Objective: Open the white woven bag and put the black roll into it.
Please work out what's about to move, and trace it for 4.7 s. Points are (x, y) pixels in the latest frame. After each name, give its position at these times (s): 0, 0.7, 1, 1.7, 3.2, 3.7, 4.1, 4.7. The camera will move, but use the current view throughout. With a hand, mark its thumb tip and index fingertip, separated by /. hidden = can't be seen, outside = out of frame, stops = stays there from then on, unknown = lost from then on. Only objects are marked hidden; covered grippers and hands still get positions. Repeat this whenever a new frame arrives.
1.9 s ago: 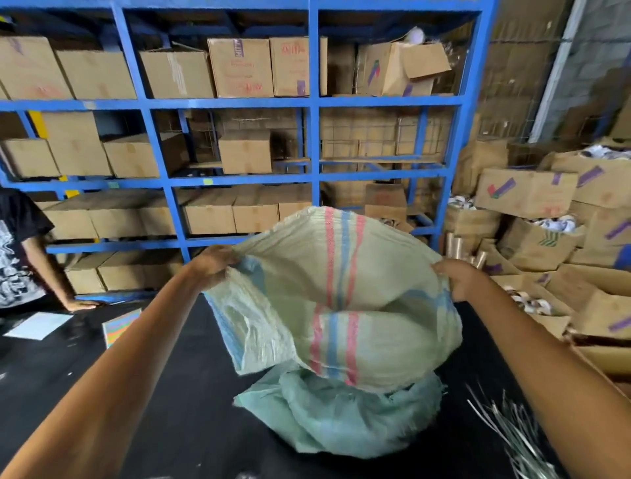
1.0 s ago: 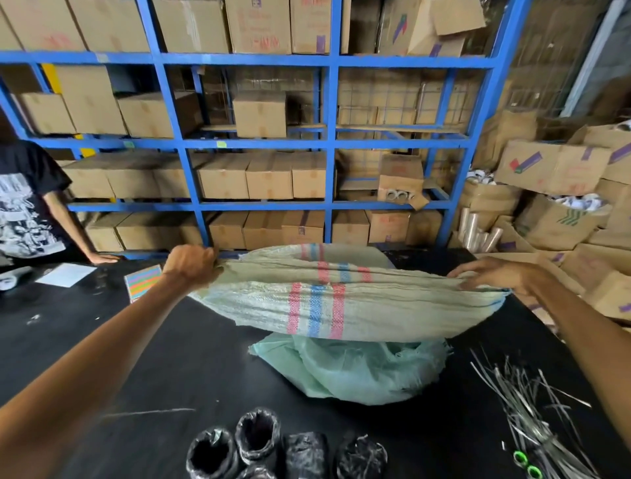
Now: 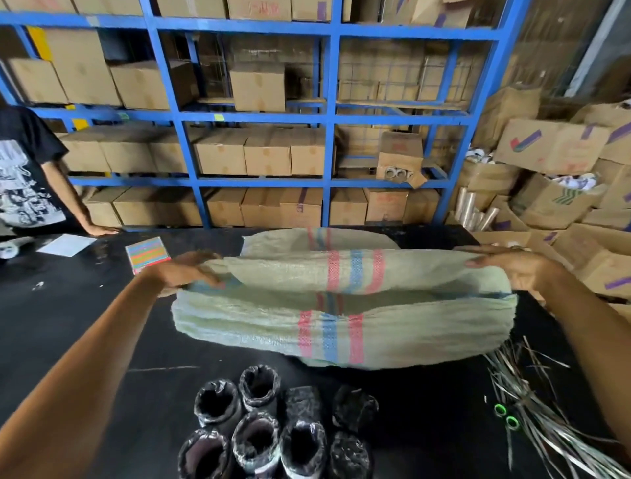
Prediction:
white woven bag with stripes: (340, 301) (335, 294) (335, 281) (333, 296) (339, 282) (349, 272) (338, 277) (346, 274)
left hand: (222, 293)/(223, 266) (212, 262)/(224, 254) (173, 259)/(203, 262) (212, 282)/(203, 285) (205, 254)/(219, 252) (224, 268)/(222, 262) (207, 268)/(196, 261) (200, 269)/(211, 263)
right hand: (461, 268)/(452, 256) (447, 252)/(440, 255) (484, 251)/(470, 256) (451, 265)/(454, 266) (458, 254)/(449, 253) (497, 241)/(486, 245) (460, 271)/(469, 265) (490, 259)/(478, 258)

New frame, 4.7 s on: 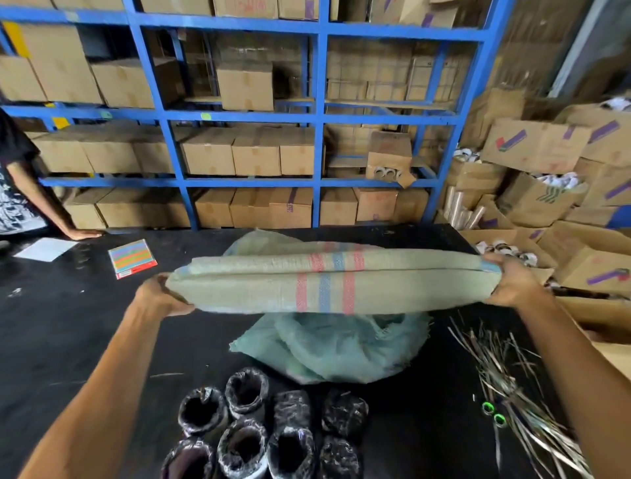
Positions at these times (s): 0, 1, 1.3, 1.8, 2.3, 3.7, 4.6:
white woven bag with stripes: (333, 277) (324, 297) (323, 279) (321, 293) (331, 292) (321, 279) (317, 277)
left hand: (183, 273)/(195, 268) (217, 285)/(229, 279) (175, 274)/(195, 269) (215, 291)/(190, 284) (240, 274)/(251, 276) (195, 270)/(221, 265) (207, 273)/(200, 269)
right hand: (476, 260)/(464, 258) (424, 264)/(423, 265) (445, 248)/(429, 261) (431, 289)/(437, 277) (423, 256)/(425, 259) (421, 239)/(411, 244) (421, 252)/(435, 247)

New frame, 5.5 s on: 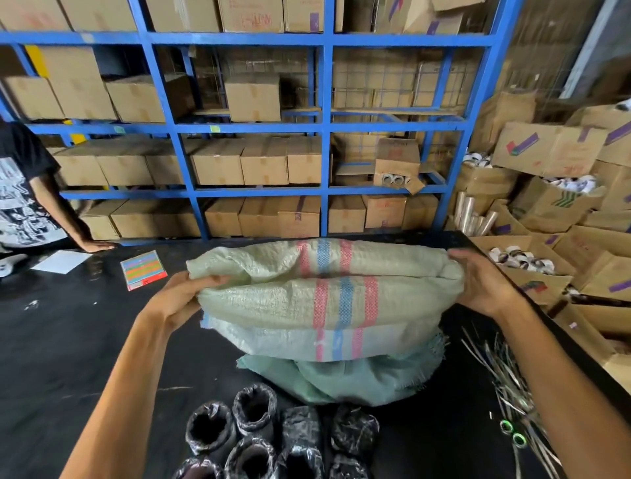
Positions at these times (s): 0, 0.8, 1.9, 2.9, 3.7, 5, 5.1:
white woven bag with stripes: (327, 296) (326, 278) (301, 304) (127, 295) (116, 376) (125, 376) (129, 374)
left hand: (225, 280)/(228, 273) (258, 274)/(267, 262) (198, 303)/(199, 291) (8, 270)/(11, 302) (27, 379)/outside (46, 398)/(89, 346) (51, 394)/(91, 345)
right hand: (444, 252)/(428, 255) (398, 255)/(411, 253) (386, 285)/(402, 277) (219, 246)/(242, 244) (178, 333)/(189, 308) (219, 339)/(177, 329) (220, 339)/(181, 328)

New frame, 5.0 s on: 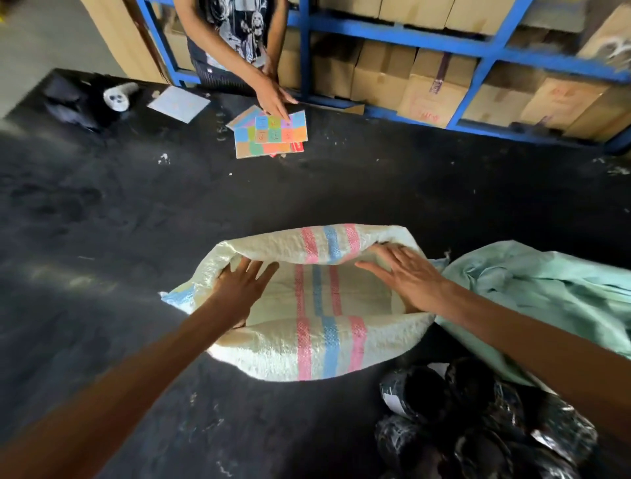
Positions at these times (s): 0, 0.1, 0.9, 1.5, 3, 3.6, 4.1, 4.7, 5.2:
white woven bag with stripes: (314, 301) (314, 297) (313, 292) (313, 292) (313, 292) (327, 293) (324, 295) (321, 312) (317, 304)
black wrapped roll: (412, 395) (412, 395) (412, 395) (418, 385) (261, 271) (256, 277) (236, 284) (239, 300) (240, 313)
black wrapped roll: (468, 382) (468, 382) (468, 382) (471, 381) (387, 276) (377, 294) (401, 291) (389, 303) (387, 306)
left hand: (237, 305)/(271, 256) (239, 301)/(271, 253) (363, 375)/(378, 336) (411, 421)/(418, 362) (286, 268)/(247, 258) (273, 298)/(269, 269) (256, 296)/(246, 283) (275, 309)/(257, 308) (265, 301)/(263, 311)
right hand: (416, 284)/(365, 255) (417, 282)/(366, 254) (483, 389)/(466, 329) (480, 419)/(482, 365) (374, 269)/(409, 266) (362, 316)/(395, 279) (383, 288)/(408, 278) (379, 302)/(389, 296) (383, 300)/(391, 306)

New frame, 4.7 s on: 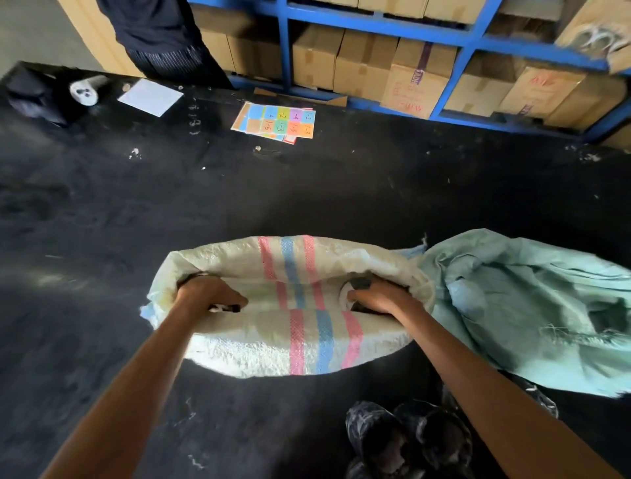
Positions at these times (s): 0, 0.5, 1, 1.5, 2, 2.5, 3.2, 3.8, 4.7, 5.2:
white woven bag with stripes: (291, 304) (288, 296) (288, 287) stops
black wrapped roll: (209, 294) (211, 307) (220, 291) stops
black wrapped roll: (361, 293) (360, 296) (358, 298) (372, 284) stops
black wrapped roll: (378, 435) (378, 435) (378, 435) (376, 431) (372, 387) (253, 332) (271, 255) (256, 283) stops
black wrapped roll: (436, 435) (436, 435) (436, 435) (431, 425) (435, 360) (331, 322) (319, 267) (331, 277) stops
black wrapped roll: outside outside outside outside outside outside hidden hidden outside (433, 474)
left hand: (243, 302)/(225, 301) (234, 294)/(232, 305) (268, 333)/(255, 314) (364, 472)/(386, 403) (382, 420)/(365, 366) (266, 298)/(270, 304) (283, 246)/(251, 233) (270, 282)/(251, 271) outside/(367, 448) outside/(369, 465)
right hand: (348, 292)/(359, 287) (353, 290)/(362, 296) (360, 320)/(354, 294) outside/(431, 407) (458, 369)/(462, 331) (310, 295)/(320, 305) (313, 248)/(337, 236) (313, 276)/(325, 253) outside/(421, 454) outside/(461, 426)

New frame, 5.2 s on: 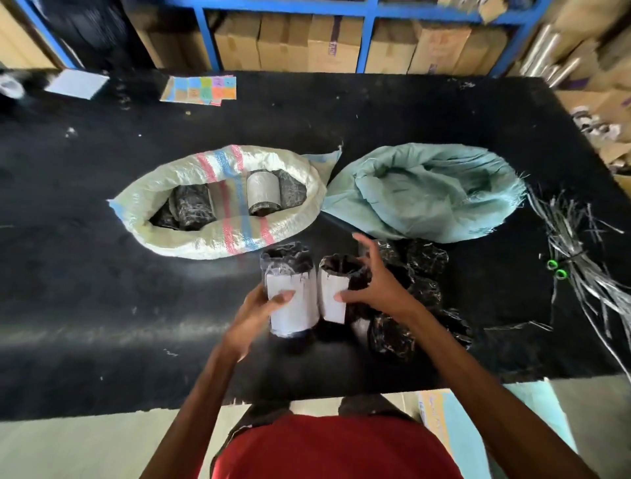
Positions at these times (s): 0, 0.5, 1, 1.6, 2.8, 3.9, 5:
black wrapped roll: (290, 290) (226, 227) (237, 192) (236, 201) (225, 195) stops
black wrapped roll: (342, 286) (278, 226) (270, 181) (291, 171) (284, 171) stops
black wrapped roll: (385, 274) (385, 274) hidden hidden (401, 271) (273, 238) (159, 167)
black wrapped roll: (424, 292) (424, 292) hidden hidden (434, 286) (319, 240) (244, 172)
left hand: (298, 296)/(291, 284) (211, 198)/(227, 205) (235, 170)/(222, 190) (235, 184)/(211, 187) (384, 305)/(377, 255) (266, 221)/(276, 229) (183, 172)/(148, 170)
right hand: (338, 301)/(350, 241) (267, 225)/(274, 207) (251, 150)/(270, 159) (270, 158)/(301, 156) (441, 301)/(450, 264) (326, 232)/(322, 226) (227, 164)/(260, 149)

